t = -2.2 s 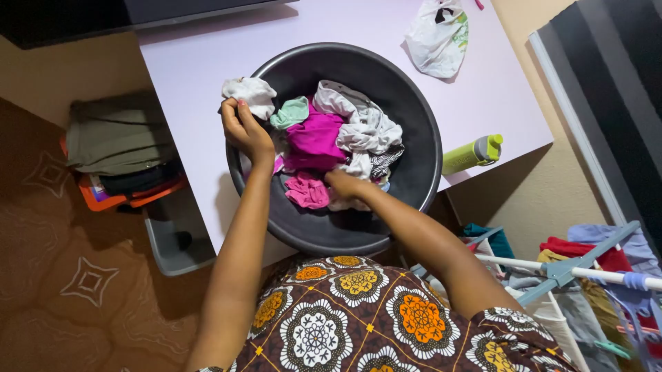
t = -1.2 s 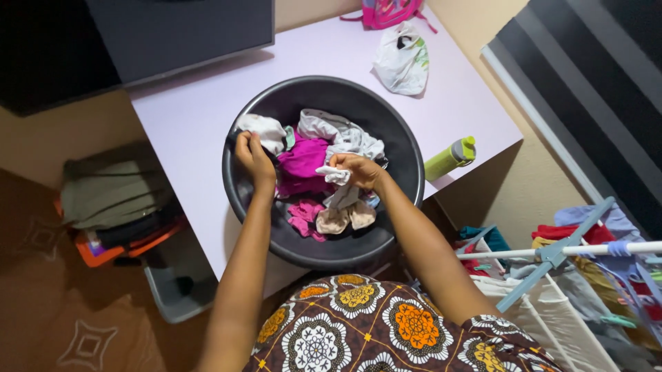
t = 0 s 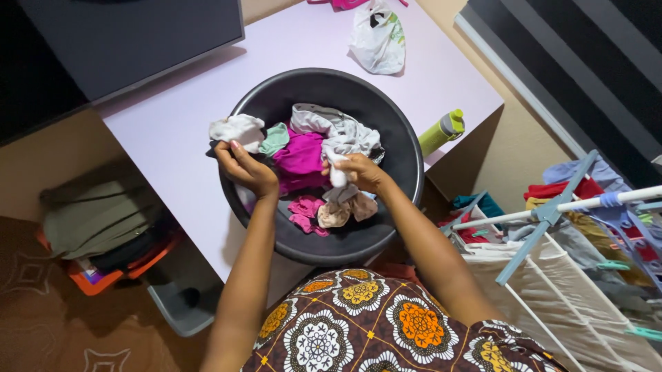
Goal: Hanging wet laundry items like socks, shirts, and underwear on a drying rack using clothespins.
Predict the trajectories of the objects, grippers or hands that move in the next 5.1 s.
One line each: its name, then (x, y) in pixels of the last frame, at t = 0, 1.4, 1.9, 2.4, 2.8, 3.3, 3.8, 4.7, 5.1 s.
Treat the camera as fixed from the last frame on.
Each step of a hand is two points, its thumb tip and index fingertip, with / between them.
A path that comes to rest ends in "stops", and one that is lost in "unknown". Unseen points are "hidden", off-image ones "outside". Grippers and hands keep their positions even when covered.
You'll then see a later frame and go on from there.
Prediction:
white ankle sock: (239, 131) (260, 131) (278, 133) (284, 133) (290, 147) (312, 177) hidden hidden hidden
white and grey sock: (338, 178) (351, 178) hidden hidden hidden hidden hidden hidden hidden
beige cloth: (345, 210) (359, 218) (314, 184) (309, 195) stops
black sock: hidden (337, 220) (337, 220) (335, 202) (351, 170) (425, 194) (457, 240) outside outside
black sock: (215, 151) hidden hidden hidden hidden (286, 193) (388, 249) outside outside
left hand: (232, 144)/(237, 141) (246, 137)/(254, 140) (262, 136)/(269, 140) (266, 135)/(272, 139) (273, 148)/(280, 151) (294, 160)/(300, 159) (412, 223)/(417, 216) outside outside
right hand: (335, 164)/(329, 165) (350, 217)/(352, 214) (339, 189)/(335, 190) (338, 200)/(337, 197) (351, 157)/(347, 156) (443, 183)/(429, 184) (458, 254)/(459, 232) outside outside

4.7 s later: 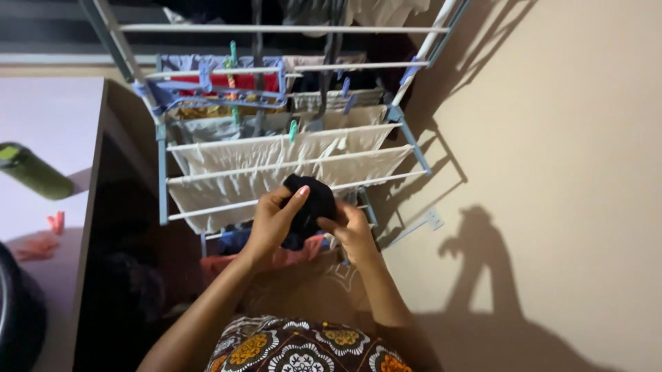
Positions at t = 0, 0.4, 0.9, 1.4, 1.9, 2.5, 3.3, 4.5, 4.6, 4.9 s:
black sock: (313, 204) (353, 139) (354, 85) (390, 27) (392, 43) (348, 97) (288, 115) outside outside outside
black sock: (293, 229) (308, 165) (306, 94) (336, 46) (343, 75) (348, 139) hidden outside outside outside
left hand: (304, 191)/(309, 199) (322, 119)/(331, 115) (320, 81)/(329, 74) (334, 26)/(347, 20) (338, 38)/(347, 28) (318, 94)/(328, 88) (301, 103)/(304, 105) outside outside outside
right hand: (320, 218)/(322, 198) (385, 164)/(379, 155) (385, 90)/(383, 82) (420, 43)/(430, 45) (418, 52)/(428, 47) (359, 79)/(356, 74) (305, 114)/(304, 115) outside outside outside

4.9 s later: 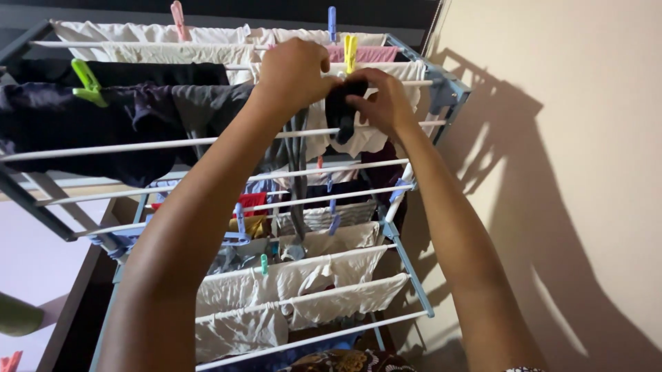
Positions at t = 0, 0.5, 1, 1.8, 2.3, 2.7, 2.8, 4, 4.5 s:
black sock: (342, 105) (333, 101) (336, 95) (328, 102) (322, 109) stops
black sock: (269, 78) (252, 98) (286, 102) (359, 108) (377, 168) (364, 195) (354, 207) (386, 220) (394, 224)
left hand: (334, 77)/(321, 67) (309, 86)/(309, 83) (323, 82)/(319, 75) (345, 81)/(364, 36) (343, 176)/(339, 151) (339, 198)/(338, 192) (335, 200)/(353, 204) (353, 211)/(366, 212) outside
right hand: (347, 102)/(346, 85) (339, 102)/(347, 80) (358, 80)/(356, 72) (355, 127)/(344, 111) (406, 145)/(396, 154) (384, 189)/(377, 169) (380, 206)/(376, 182) (415, 207)/(409, 198) (413, 207)/(408, 199)

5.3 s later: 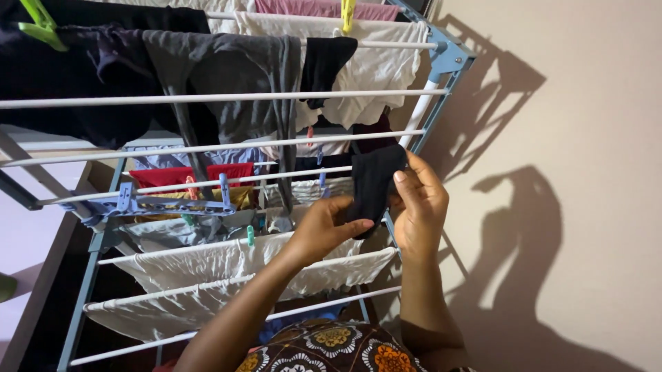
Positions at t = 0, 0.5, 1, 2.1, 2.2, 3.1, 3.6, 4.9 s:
black sock: (373, 184) (390, 190) (389, 192) (337, 191) (352, 193) (352, 186) (403, 73) (375, 81)
left hand: (370, 230)/(367, 213) (366, 247)/(377, 218) (364, 247)/(370, 220) (302, 163)/(315, 159) (329, 190)/(295, 163) (359, 171)/(364, 157) (390, 54)/(390, 52) (373, 58)/(366, 54)
right hand: (399, 175)/(401, 152) (421, 174)/(428, 149) (418, 177)/(422, 154) (381, 197)/(373, 185) (389, 185)/(385, 173) (372, 185)/(379, 172) (478, 48)/(475, 50) (412, 23)/(407, 19)

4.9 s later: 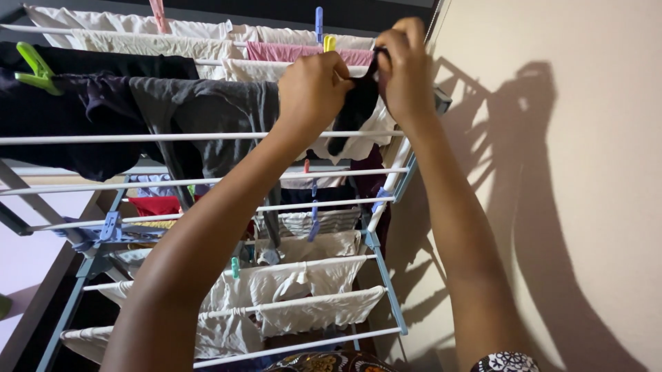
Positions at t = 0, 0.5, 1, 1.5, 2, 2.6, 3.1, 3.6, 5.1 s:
black sock: (358, 103) (345, 106) (345, 106) (341, 121) (336, 118) (331, 122) (335, 130) (353, 103) (353, 103)
left hand: (351, 83)/(343, 80) (333, 66)/(323, 68) (319, 71)/(324, 73) (322, 87)/(323, 83) (321, 79)/(328, 73) (310, 89)/(319, 83) (320, 99)/(314, 95) (318, 89)/(316, 70) (170, 300)/(173, 294)
right hand: (383, 48)/(379, 45) (344, 87)/(347, 79) (362, 91)/(357, 81) (341, 92)/(338, 89) (341, 93)/(334, 83) (332, 92)/(324, 85) (323, 101)/(324, 88) (294, 193)/(293, 191) (222, 232)/(192, 221)

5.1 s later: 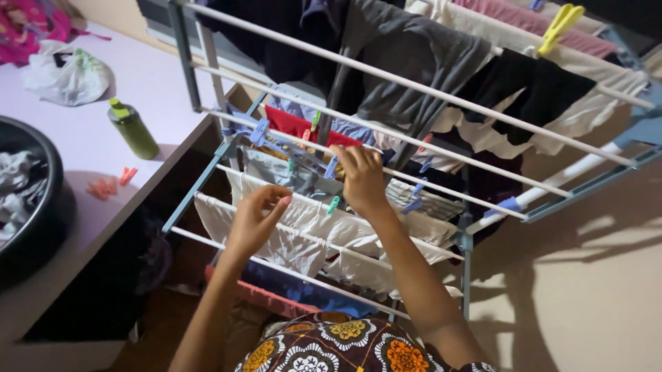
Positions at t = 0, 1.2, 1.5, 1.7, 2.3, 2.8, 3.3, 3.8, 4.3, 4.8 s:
blue clothespin: (333, 165) (447, 160) (660, 81) outside (628, 59) (624, 47) (570, 38) (570, 38) hidden hidden
left hand: (289, 201)/(291, 196) (362, 156)/(355, 156) (560, 94)/(559, 92) (640, 56)/(637, 53) (600, 64)/(596, 62) (608, 62)/(604, 51) (469, 141)/(473, 142) (264, 223)/(267, 229) (116, 344)/(132, 348) outside
right hand: (351, 167)/(335, 144) (450, 168)/(459, 140) outside outside (636, 49)/(649, 42) (613, 55)/(648, 22) (561, 174)/(559, 169) (407, 239)/(405, 235) (319, 299)/(316, 295) outside/(182, 366)

